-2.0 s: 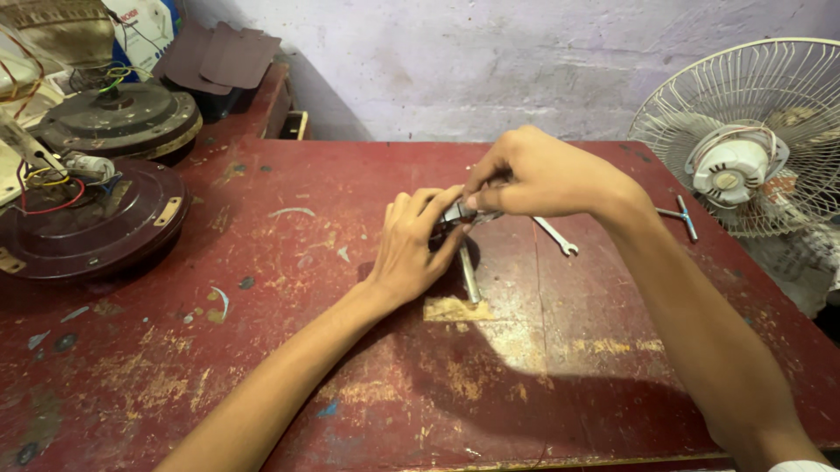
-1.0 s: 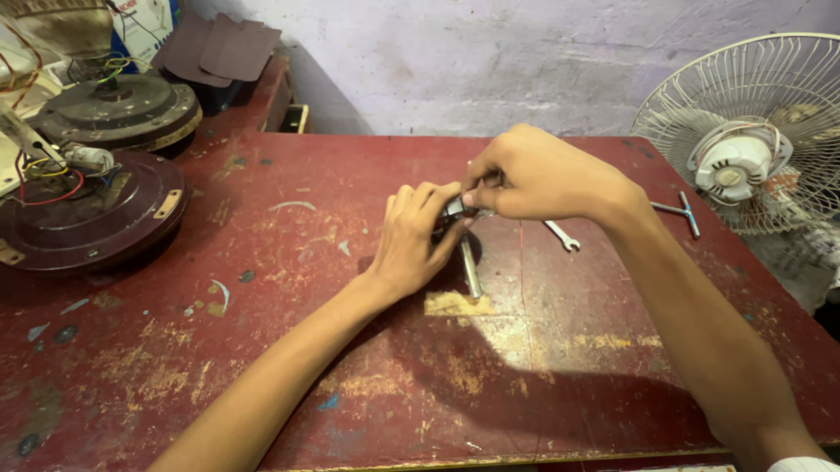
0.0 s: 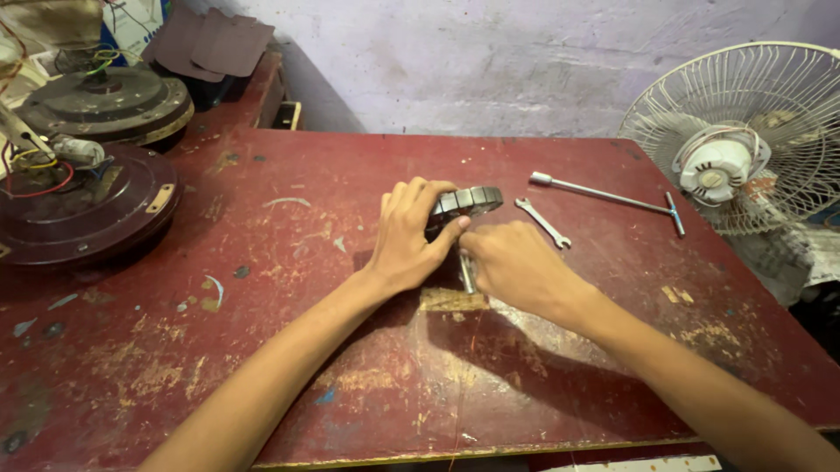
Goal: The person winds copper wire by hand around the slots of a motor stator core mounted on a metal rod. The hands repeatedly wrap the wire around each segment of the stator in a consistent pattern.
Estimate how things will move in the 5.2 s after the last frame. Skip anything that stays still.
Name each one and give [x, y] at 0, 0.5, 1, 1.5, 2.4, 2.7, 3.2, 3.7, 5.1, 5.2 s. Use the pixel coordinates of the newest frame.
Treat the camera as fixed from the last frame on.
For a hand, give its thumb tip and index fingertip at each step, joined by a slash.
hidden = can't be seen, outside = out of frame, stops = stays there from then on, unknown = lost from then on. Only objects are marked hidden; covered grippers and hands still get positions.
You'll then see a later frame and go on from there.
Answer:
thin copper wire: [476, 328] [490, 320] [484, 274] stops
right hand: [480, 259]/[472, 253] [465, 265]/[485, 260] [466, 220]/[483, 183] [460, 223]/[469, 191] [472, 222]/[478, 189] [465, 223]/[480, 189] [476, 222]/[482, 193] [479, 221]/[486, 195] [486, 222]/[488, 196] [485, 221]/[488, 201]

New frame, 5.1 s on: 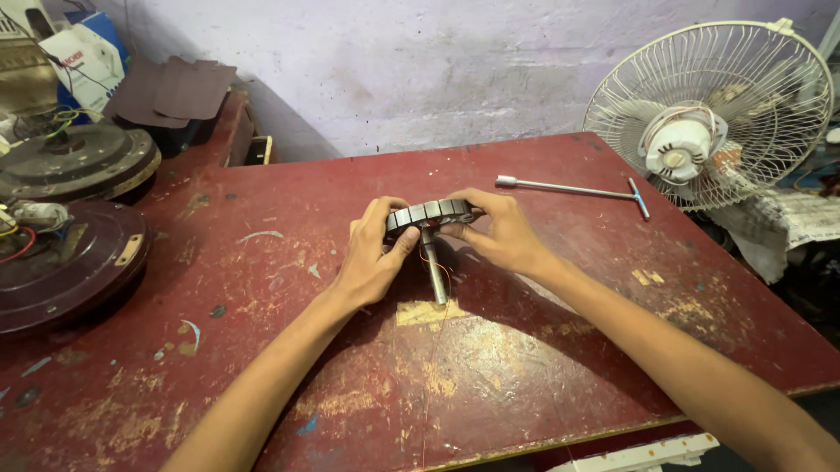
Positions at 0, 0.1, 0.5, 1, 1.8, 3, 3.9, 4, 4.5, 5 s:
thin copper wire: [448, 277] [447, 277] [449, 275] [450, 272] [450, 271] [450, 280] [444, 308] [445, 308] [444, 276] [515, 285]
left hand: [415, 229]/[405, 211] [416, 226]/[406, 214] [416, 226]/[405, 217] [421, 240]/[404, 215] [421, 240]/[400, 215] [419, 241]/[400, 219] [421, 235]/[419, 197] [419, 237]/[419, 199] [427, 236]/[414, 203] [423, 231]/[413, 204]
right hand: [444, 232]/[442, 207] [443, 231]/[443, 212] [443, 226]/[449, 211] [446, 230]/[446, 208] [438, 236]/[440, 218] [442, 229]/[440, 208] [429, 263]/[429, 260] [432, 265]/[425, 261] [441, 277]/[444, 285] [456, 220]/[457, 233]

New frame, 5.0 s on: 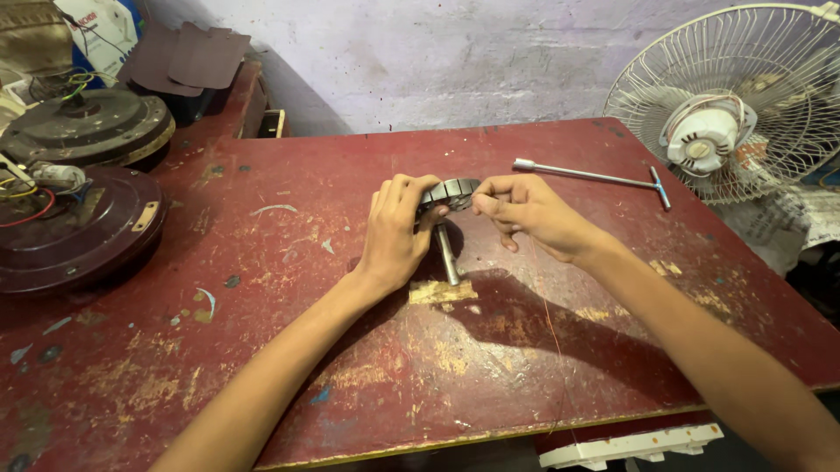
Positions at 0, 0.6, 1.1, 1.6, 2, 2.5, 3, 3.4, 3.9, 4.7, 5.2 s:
thin copper wire: [535, 269] [553, 312] [531, 287] [489, 204] [491, 198] [510, 317] [506, 309] [505, 316] [508, 317] [443, 240] [460, 253]
left hand: [444, 211]/[436, 182] [445, 209]/[438, 183] [451, 210]/[441, 177] [451, 215]/[434, 157] [449, 214]/[429, 157] [439, 218]/[442, 176] [437, 212]/[432, 183] [438, 215]/[429, 191] [436, 214]/[430, 185] stops
right hand: [479, 201]/[479, 214] [476, 181]/[486, 174] [462, 164]/[470, 169] [499, 208]/[483, 209] [489, 205]/[491, 195] [455, 228]/[438, 207] [452, 220]/[448, 202] [459, 227]/[453, 219] [457, 236]/[444, 223] [441, 247]/[439, 245] [471, 269]/[475, 282]

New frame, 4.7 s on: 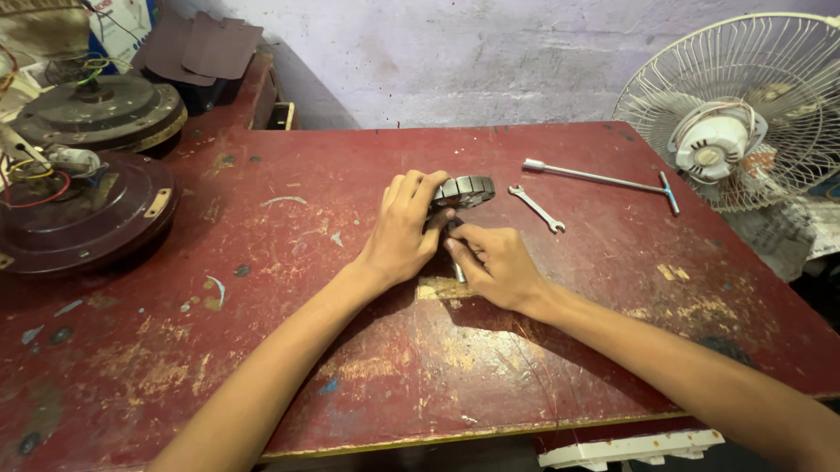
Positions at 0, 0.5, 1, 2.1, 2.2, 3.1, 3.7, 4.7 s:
thin copper wire: [453, 236] [469, 249] [488, 201] [480, 158] [480, 157] [505, 165] [475, 152] [472, 217]
right hand: [451, 243]/[449, 241] [480, 265]/[484, 278] [497, 197]/[483, 212] [509, 182]/[482, 150] [510, 184]/[483, 155] [519, 162]/[506, 173] [492, 182]/[482, 147] [501, 227]/[487, 216]

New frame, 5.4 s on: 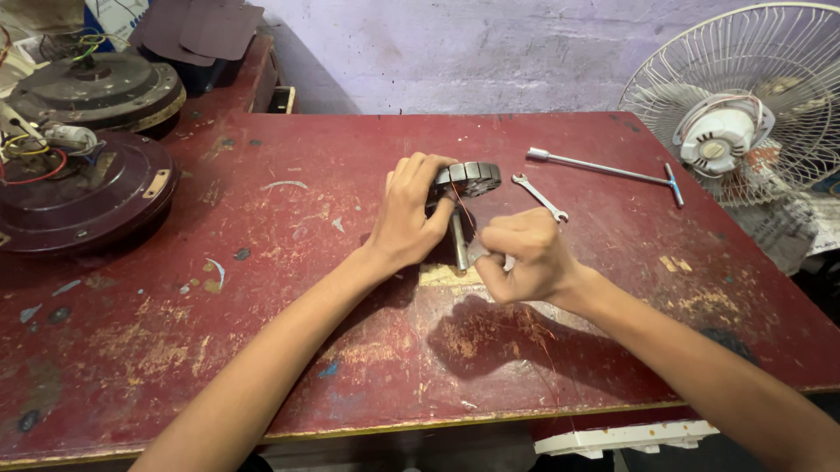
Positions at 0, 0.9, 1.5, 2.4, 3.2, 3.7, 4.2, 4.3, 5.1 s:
thin copper wire: [474, 226] [466, 262] [525, 164] [501, 140] [498, 137] [539, 245] [536, 261] [538, 271] [527, 285]
left hand: [448, 197]/[452, 169] [465, 198]/[460, 166] [460, 199]/[456, 171] [471, 197]/[457, 167] [471, 194]/[457, 169] [473, 195]/[457, 168] [474, 194]/[460, 148] [472, 192]/[458, 156] [467, 195]/[449, 177]
right hand: [499, 250]/[512, 265] [489, 285]/[504, 286] [558, 156]/[539, 165] [521, 169]/[512, 127] [493, 200]/[489, 120] [520, 164]/[517, 148] [491, 194]/[473, 183] [488, 197]/[471, 188] [492, 210]/[484, 211]

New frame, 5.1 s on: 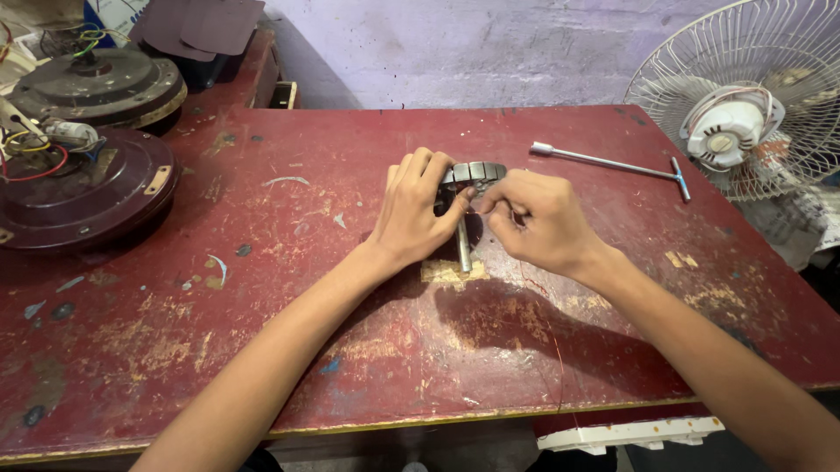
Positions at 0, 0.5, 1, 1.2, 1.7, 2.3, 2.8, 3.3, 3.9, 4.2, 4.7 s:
thin copper wire: [532, 282] [530, 300] [471, 228] [476, 233] [506, 213] [524, 191] [547, 226] [532, 139] [519, 131] [505, 117] [499, 124]
left hand: [471, 190]/[452, 172] [466, 195]/[456, 170] [467, 196]/[464, 159] [472, 196]/[460, 158] [473, 193]/[461, 160] [471, 193]/[459, 160] [472, 194]/[460, 161] [471, 194]/[459, 162] stops
right hand: [497, 205]/[488, 207] [493, 243]/[479, 238] [497, 250]/[481, 250] [503, 247]/[490, 249] [531, 230]/[500, 217] [581, 245]/[519, 189] [578, 247]/[544, 227] [573, 156]/[546, 153] [572, 133]/[539, 125] [532, 156]/[523, 99] [505, 188]/[511, 92]

